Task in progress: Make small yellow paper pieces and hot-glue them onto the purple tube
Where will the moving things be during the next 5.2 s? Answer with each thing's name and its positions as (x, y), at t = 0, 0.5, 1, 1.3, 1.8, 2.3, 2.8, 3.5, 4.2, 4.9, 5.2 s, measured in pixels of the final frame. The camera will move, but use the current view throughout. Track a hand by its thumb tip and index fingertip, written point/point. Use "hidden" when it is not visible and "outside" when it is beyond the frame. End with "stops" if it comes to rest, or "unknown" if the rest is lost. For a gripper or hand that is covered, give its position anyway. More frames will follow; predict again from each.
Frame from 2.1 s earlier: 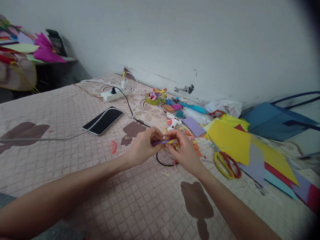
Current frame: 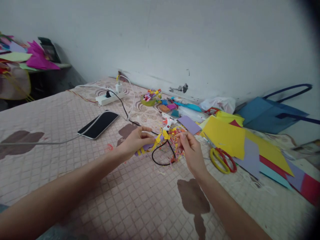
purple paper tube with yellow strips: (153, 145) (161, 143) (161, 146) (161, 147) (157, 149) (155, 145) (155, 143) (158, 147) (153, 141) (156, 146) (154, 144)
left hand: (156, 140)/(152, 132) (160, 144)/(156, 134) (161, 147)/(158, 136) (161, 147)/(159, 137) (160, 146)/(159, 138) (158, 141)/(156, 136) (157, 140)/(157, 135) (160, 143)/(164, 140) (155, 138)/(158, 134) (159, 142)/(162, 139) (156, 141)/(159, 137)
right hand: (182, 135)/(177, 139) (162, 146)/(167, 137) (162, 147)/(166, 138) (161, 147)/(166, 138) (162, 146)/(167, 138) (173, 139)/(171, 140) (176, 138)/(175, 150) (166, 143)/(166, 145) (187, 134)/(187, 139) (169, 143)/(168, 143) (202, 128)/(202, 131)

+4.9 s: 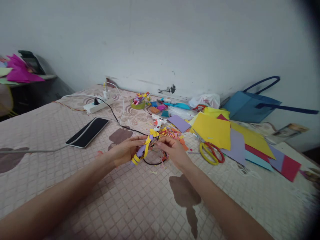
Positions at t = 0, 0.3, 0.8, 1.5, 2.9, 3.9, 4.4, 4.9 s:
purple paper tube with yellow strips: (145, 147) (143, 146) (140, 143) (149, 154) (151, 150) (146, 162) (145, 164) (134, 141)
left hand: (147, 143)/(150, 140) (145, 142)/(148, 138) (143, 138)/(145, 135) (151, 149)/(155, 145) (153, 153)/(153, 146) (151, 150)/(152, 148) (150, 151)/(149, 150) (138, 132)/(135, 130)
right hand: (157, 143)/(156, 143) (184, 125)/(185, 128) (226, 109)/(221, 122) (154, 153)/(151, 148) (159, 147)/(157, 144) (150, 161)/(151, 156) (149, 160)/(151, 157) (165, 124)/(167, 129)

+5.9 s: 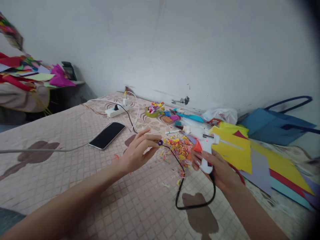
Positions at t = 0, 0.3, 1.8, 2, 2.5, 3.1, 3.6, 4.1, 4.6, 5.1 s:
white hot glue gun: (205, 144) (205, 159) (201, 158) (201, 158) (196, 147) (168, 132) stops
left hand: (156, 148)/(159, 149) (156, 150)/(159, 151) (157, 152)/(160, 154) (157, 153)/(160, 153) (154, 143)/(155, 142) (155, 147)/(156, 145) (159, 151)/(160, 150) stops
right hand: (199, 153)/(199, 158) (198, 171)/(207, 188) (195, 169)/(200, 183) (195, 169)/(201, 183) (191, 157)/(196, 168) (171, 136)/(172, 131) (166, 151)/(169, 149) stops

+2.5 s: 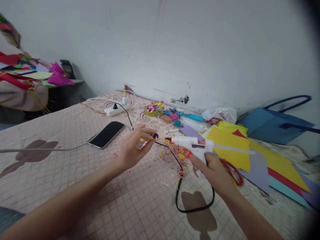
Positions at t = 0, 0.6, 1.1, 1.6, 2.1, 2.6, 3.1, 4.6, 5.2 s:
purple paper tube with yellow strips: (153, 137) (154, 140) (159, 144) (159, 145) (159, 146) (159, 147) (159, 147) (153, 151) (157, 150)
white hot glue gun: (195, 146) (167, 131) stops
left hand: (152, 142)/(154, 141) (154, 146)/(155, 144) (158, 150)/(159, 149) (159, 150)/(159, 149) (159, 151)/(160, 150) (159, 152)/(160, 149) stops
right hand: (189, 156)/(195, 167) (170, 135)/(171, 130) (165, 150)/(167, 148) (166, 148)/(167, 148) (167, 150)/(165, 149) (165, 150)/(165, 147) (165, 151)/(166, 147) (167, 152)/(165, 153) (168, 151)/(166, 148)

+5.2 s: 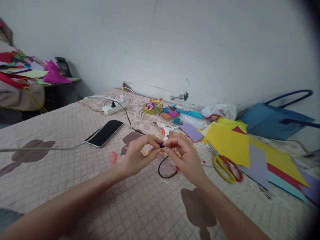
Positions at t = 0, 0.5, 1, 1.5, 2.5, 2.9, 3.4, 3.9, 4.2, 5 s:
purple paper tube with yellow strips: (156, 148) (156, 148) (156, 149) (156, 149) (165, 151) (156, 149) (161, 144) stops
left hand: (159, 151)/(159, 149) (160, 150)/(159, 149) (160, 151)/(159, 150) (160, 151)/(159, 150) (162, 158)/(165, 160) (160, 152)/(160, 152) (159, 148)/(158, 148) stops
right hand: (166, 148)/(164, 146) (166, 148)/(165, 149) (165, 150)/(164, 149) (166, 149)/(165, 151) (167, 154)/(167, 147) (172, 143)/(171, 141) (166, 147)/(164, 145) (166, 147)/(161, 149) (167, 146)/(161, 144) (177, 137)/(169, 130)

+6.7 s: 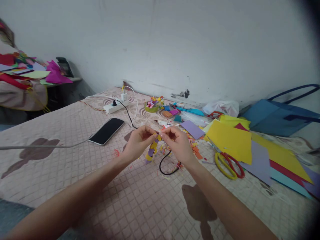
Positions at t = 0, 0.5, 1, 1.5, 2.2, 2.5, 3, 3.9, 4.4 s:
purple paper tube with yellow strips: (153, 148) (153, 148) (147, 140) (146, 134) (147, 141) (147, 141) (147, 141) (147, 141) (144, 135)
left hand: (158, 136)/(155, 136) (156, 133)/(154, 134) (148, 125)/(147, 126) (147, 123)/(146, 124) (170, 143)/(172, 141) (198, 180)/(194, 173) (188, 181)/(186, 183) (158, 146)/(151, 153) (138, 135)/(135, 133)
right hand: (161, 134)/(161, 136) (176, 127)/(175, 133) (195, 147)/(194, 160) (193, 155)/(192, 168) (192, 158)/(192, 171) (187, 167)/(185, 178) (185, 175)/(187, 191) (176, 144)/(174, 152) (147, 140)/(148, 133)

